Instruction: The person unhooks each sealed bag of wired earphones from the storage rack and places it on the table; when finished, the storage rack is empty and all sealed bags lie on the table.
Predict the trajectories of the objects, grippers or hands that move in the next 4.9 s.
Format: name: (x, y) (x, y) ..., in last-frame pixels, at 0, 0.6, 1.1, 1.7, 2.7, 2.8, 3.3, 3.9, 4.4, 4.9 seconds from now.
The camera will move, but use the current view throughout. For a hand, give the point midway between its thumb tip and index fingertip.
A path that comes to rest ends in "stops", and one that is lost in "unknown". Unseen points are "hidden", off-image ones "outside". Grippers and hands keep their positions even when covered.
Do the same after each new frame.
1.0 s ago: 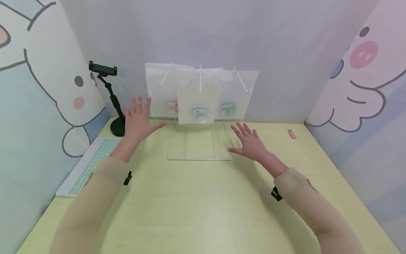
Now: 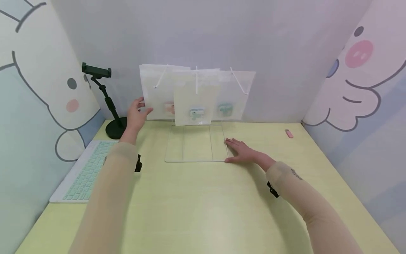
sealed bag of pink earphones: (159, 94) (159, 95) (154, 95) (144, 99) (130, 120) (132, 121) (135, 123) (138, 122) (140, 125) (133, 157)
left hand: (146, 101) (142, 105) (133, 102) (118, 104) (94, 131) (95, 133) (101, 136) (106, 133) (106, 135) (99, 162)

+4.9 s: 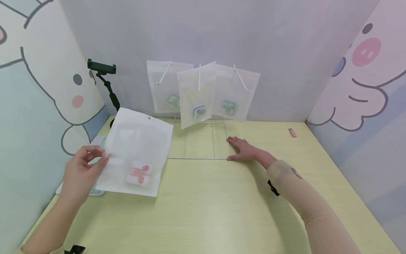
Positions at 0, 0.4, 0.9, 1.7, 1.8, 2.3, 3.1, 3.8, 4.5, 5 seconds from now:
sealed bag of pink earphones: (136, 152) (135, 170) (132, 185) (135, 192) stops
left hand: (104, 157) (109, 170) (112, 189) (114, 198) (113, 199) (119, 164) (147, 98) (156, 89) (154, 88) (151, 86)

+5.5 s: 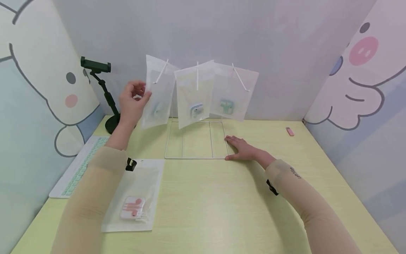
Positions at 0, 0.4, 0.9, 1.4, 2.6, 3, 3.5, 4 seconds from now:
sealed bag of pale teal earphones: (159, 93) (156, 95) (152, 100) (147, 106) (137, 122) (137, 120) stops
left hand: (145, 85) (143, 87) (138, 90) (132, 96) (115, 114) (111, 111) (113, 106) (110, 109)

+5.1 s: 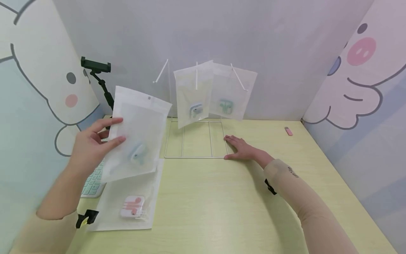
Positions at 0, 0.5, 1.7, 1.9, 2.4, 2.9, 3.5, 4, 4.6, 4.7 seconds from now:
sealed bag of pale teal earphones: (135, 134) (141, 146) (178, 187) (181, 189) (188, 193) (185, 196) stops
left hand: (119, 129) (126, 144) (165, 177) (169, 179) (172, 187) (168, 195) (166, 193) (164, 151) (165, 144) (164, 145)

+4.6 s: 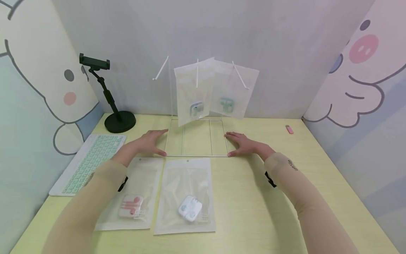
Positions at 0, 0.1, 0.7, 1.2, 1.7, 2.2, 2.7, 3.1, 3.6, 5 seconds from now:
sealed bag of blue earphones: (194, 92) (194, 92) (194, 92) (194, 92) (194, 92) (194, 92) (194, 92) (195, 94) (193, 94) (207, 101)

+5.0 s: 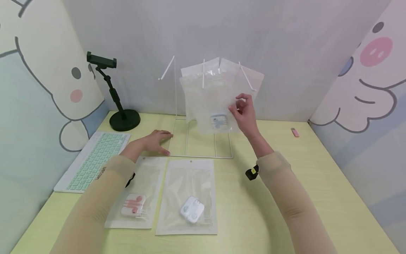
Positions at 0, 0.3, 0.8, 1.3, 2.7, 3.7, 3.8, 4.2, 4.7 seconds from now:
sealed bag of blue earphones: (213, 102) (215, 103) (218, 102) (222, 103) (231, 115) (254, 161) (254, 168) (253, 185) (249, 190)
right hand: (233, 101) (233, 105) (235, 110) (242, 111) (259, 118) (276, 157) (276, 162) (268, 178) (263, 189)

